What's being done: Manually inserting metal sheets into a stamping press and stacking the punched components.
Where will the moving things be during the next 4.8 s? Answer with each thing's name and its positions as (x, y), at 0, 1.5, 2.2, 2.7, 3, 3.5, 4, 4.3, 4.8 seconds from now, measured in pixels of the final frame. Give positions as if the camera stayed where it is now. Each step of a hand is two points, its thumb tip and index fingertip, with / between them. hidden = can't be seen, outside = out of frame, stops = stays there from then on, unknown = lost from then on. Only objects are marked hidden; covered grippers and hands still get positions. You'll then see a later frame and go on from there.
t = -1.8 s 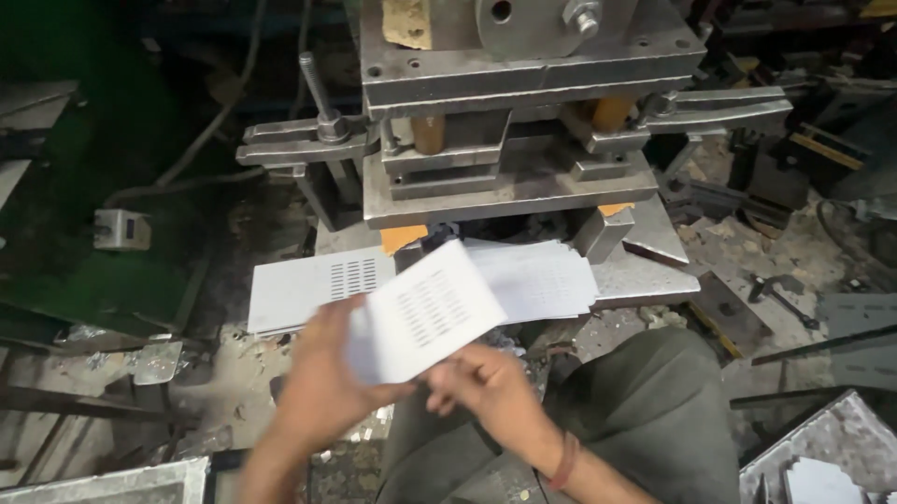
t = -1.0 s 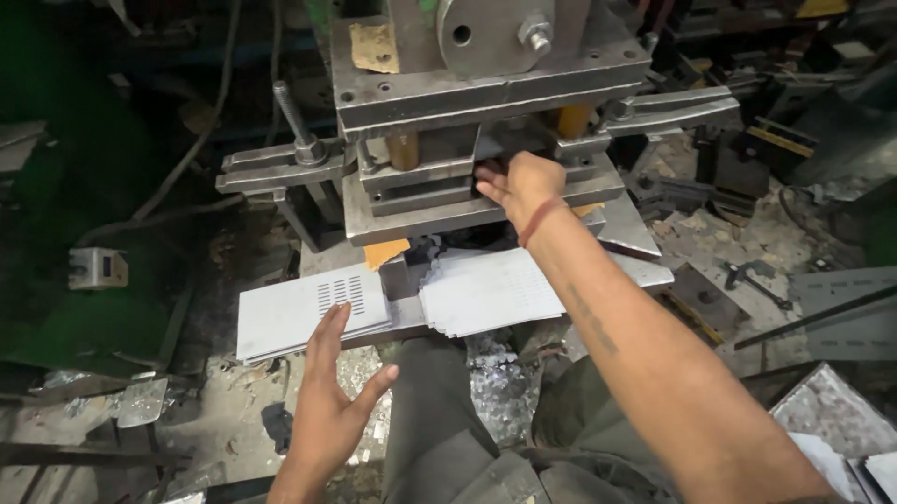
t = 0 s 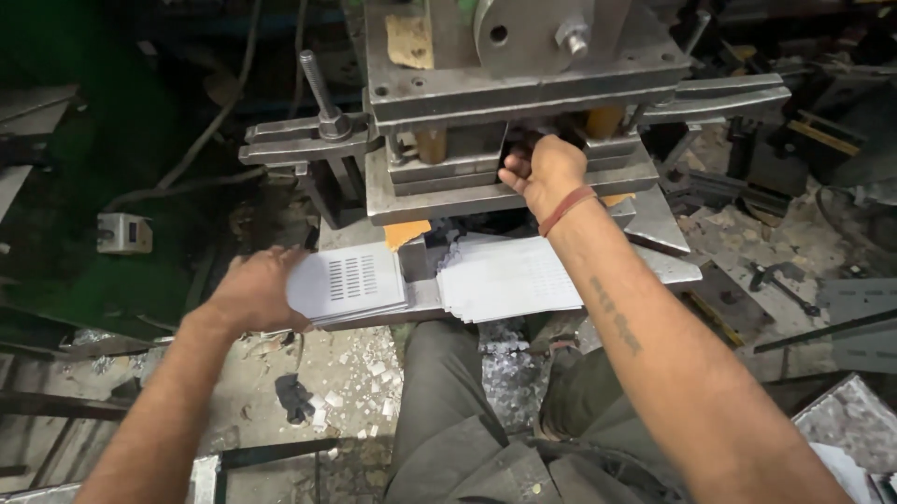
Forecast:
slotted metal sheet: (524, 129) (520, 276) (520, 276) (520, 276) (520, 276) hidden hidden hidden hidden
slotted metal sheet: (331, 284) (546, 128) (544, 122) (531, 127) (527, 131) (502, 272) stops
slotted metal sheet: hidden (341, 281) (341, 281) (311, 278) (299, 304) (444, 303) (531, 189) (523, 193) (539, 134)
left hand: (305, 328)/(300, 256) (444, 347)/(408, 274) (330, 328)/(317, 244) (286, 338)/(272, 254) (297, 381)/(255, 289) (437, 388)/(401, 281) (453, 314)/(417, 235) (416, 338)/(385, 273) (410, 351)/(385, 289)
right hand: (549, 144)/(527, 147) (547, 155)/(536, 146) (546, 145)/(528, 151) (546, 139)/(524, 144) (541, 147)/(526, 149) (551, 314)/(543, 327) (547, 225)/(544, 238) (548, 225)/(529, 226) (537, 157)/(525, 156)

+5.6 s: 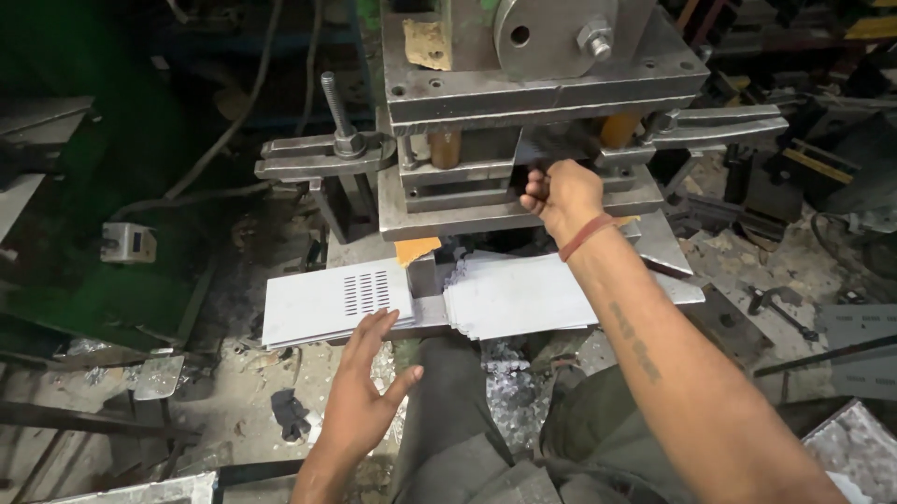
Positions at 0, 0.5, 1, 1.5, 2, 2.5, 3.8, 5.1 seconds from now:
slotted metal sheet: (547, 150) (552, 144) (552, 146) (541, 145) (542, 147) (532, 293) stops
slotted metal sheet: (338, 300) (338, 300) (338, 300) (338, 300) (334, 290) (389, 342) (560, 143) (550, 225)
slotted metal sheet: hidden hidden hidden hidden hidden (342, 296) (342, 296) (319, 302)
left hand: (415, 377)/(397, 315) (421, 375)/(406, 316) (411, 387)/(394, 330) (334, 349)/(321, 259) (310, 349)/(293, 263) (383, 427)/(349, 345) (455, 403)/(429, 332) (297, 368)/(275, 273)
right hand: (556, 176)/(541, 169) (553, 168)/(531, 161) (558, 169)/(540, 160) (552, 161)/(533, 161) (556, 159)/(541, 159) (568, 321)/(551, 336) (562, 168)/(551, 159) (575, 261)/(563, 273)

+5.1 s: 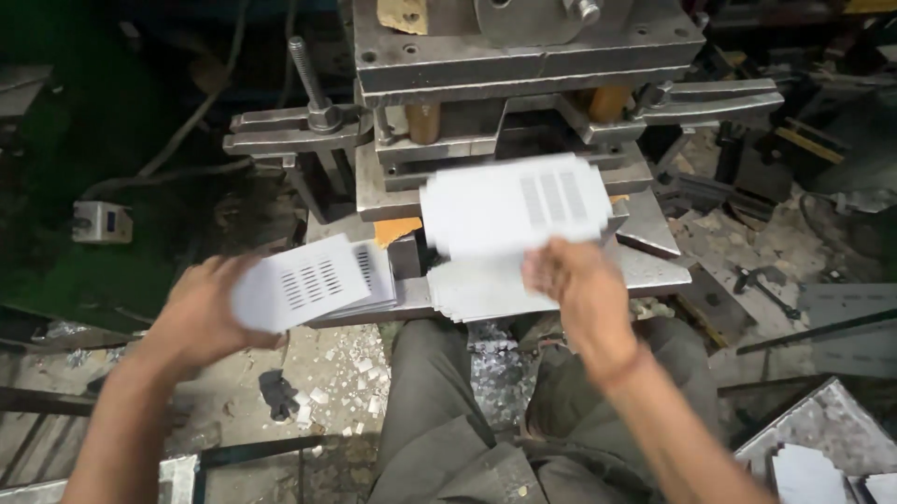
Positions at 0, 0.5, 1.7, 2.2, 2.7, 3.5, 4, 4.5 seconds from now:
slotted metal sheet: (514, 206) (548, 280) (548, 280) (548, 280) (548, 280) hidden hidden hidden
slotted metal sheet: (297, 286) (476, 296) (541, 122) (526, 125) (532, 148) (512, 277) stops
slotted metal sheet: (367, 272) (367, 272) (367, 272) (321, 280) (327, 296) (515, 288) (561, 130) (547, 120)
left hand: (277, 352)/(252, 256) (465, 369)/(425, 270) (354, 326)/(339, 266) (302, 330)/(297, 249) (301, 380)/(261, 292) (483, 383)/(429, 275) (455, 380)/(405, 302) (443, 399)/(406, 323)
right hand: (559, 241)/(546, 254) (489, 349)/(476, 349) (545, 149)/(531, 148) (542, 145)/(521, 146) (549, 162)/(532, 165) (517, 339)/(508, 332) (550, 156)/(541, 154) (545, 148)/(535, 139)

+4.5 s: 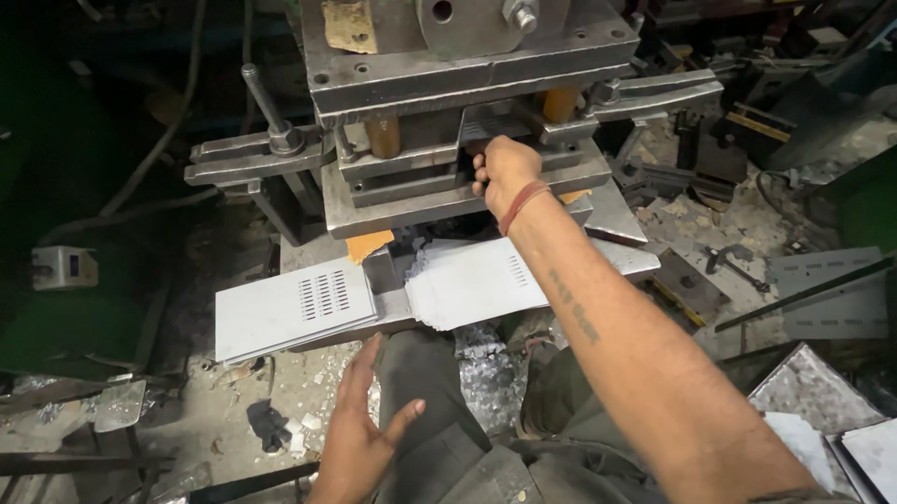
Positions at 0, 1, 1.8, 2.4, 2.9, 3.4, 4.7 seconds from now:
slotted metal sheet: (491, 129) (472, 164) (469, 277) stops
slotted metal sheet: (293, 305) (265, 315) (430, 289) (485, 141) (474, 145) (492, 128) (487, 131)
left hand: (421, 409)/(377, 338) (251, 388)/(216, 296) (423, 375)/(353, 286) (337, 399)/(259, 353) unknown
right hand: (496, 155)/(484, 147) (502, 165)/(484, 166) (474, 309)/(462, 308) (509, 165)/(498, 161) (494, 161)/(488, 166) (500, 146)/(490, 149) (497, 138)/(480, 142)

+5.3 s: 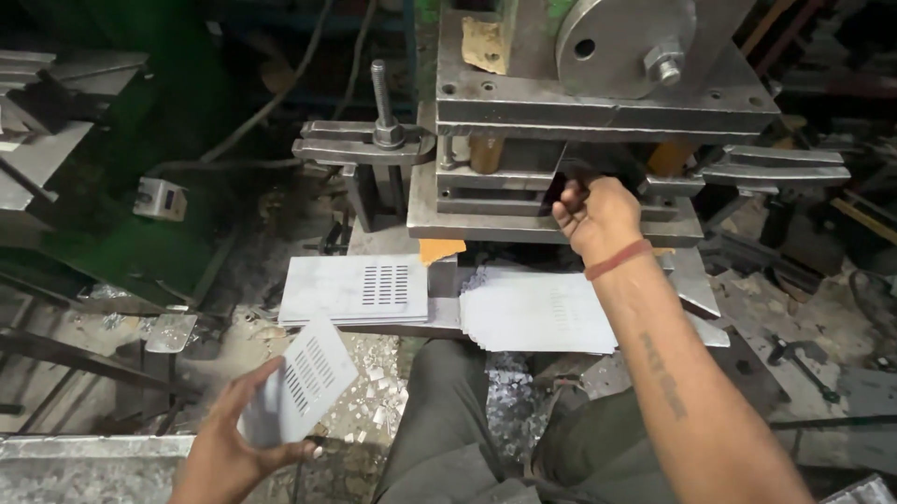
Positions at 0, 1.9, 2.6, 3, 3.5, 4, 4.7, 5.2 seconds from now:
slotted metal sheet: (591, 165) (553, 311) (553, 311) (553, 311) (553, 311) (553, 311) hidden hidden
slotted metal sheet: (294, 386) hidden (625, 211) (628, 169) (642, 165) (630, 175) (637, 322) (637, 322)
slotted metal sheet: (353, 287) (353, 287) (353, 287) (353, 287) (353, 287) (367, 289) (343, 314) (575, 278)
right hand: (594, 184)/(580, 179) (540, 385)/(526, 381) (629, 238)/(622, 240) (615, 194)/(603, 185) (609, 193)/(595, 186) (616, 189)/(591, 190) (577, 359)/(572, 378) (619, 312)/(607, 317)

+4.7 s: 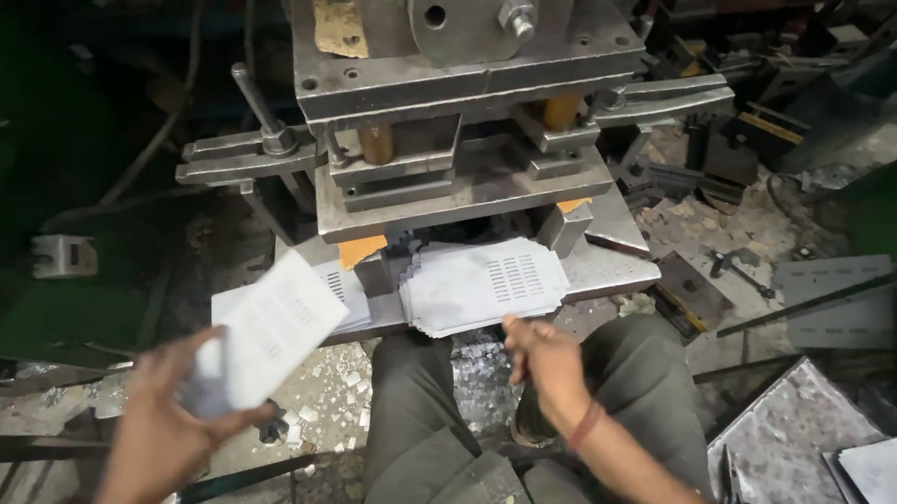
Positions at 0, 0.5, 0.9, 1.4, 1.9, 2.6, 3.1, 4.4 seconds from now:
slotted metal sheet: (264, 339) (486, 246) (497, 138) (489, 133) (486, 127) (481, 141) (486, 283) (513, 287)
slotted metal sheet: (339, 291) (339, 291) (339, 291) (339, 291) (339, 291) (293, 308) (249, 350) (420, 313)
left hand: (271, 419)/(230, 330) (411, 388)/(342, 307) (398, 417)/(357, 349) (384, 429)/(349, 366) (383, 409)/(357, 346) (274, 370)/(262, 277) (269, 435)/(204, 343) (379, 390)/(355, 355)
right hand: (507, 325)/(506, 344) (527, 272)/(516, 279) (504, 165)/(500, 161) (502, 157)/(487, 150) (490, 153)/(474, 149) (504, 148)/(476, 154) (525, 307)/(511, 313) (445, 340)/(438, 358)

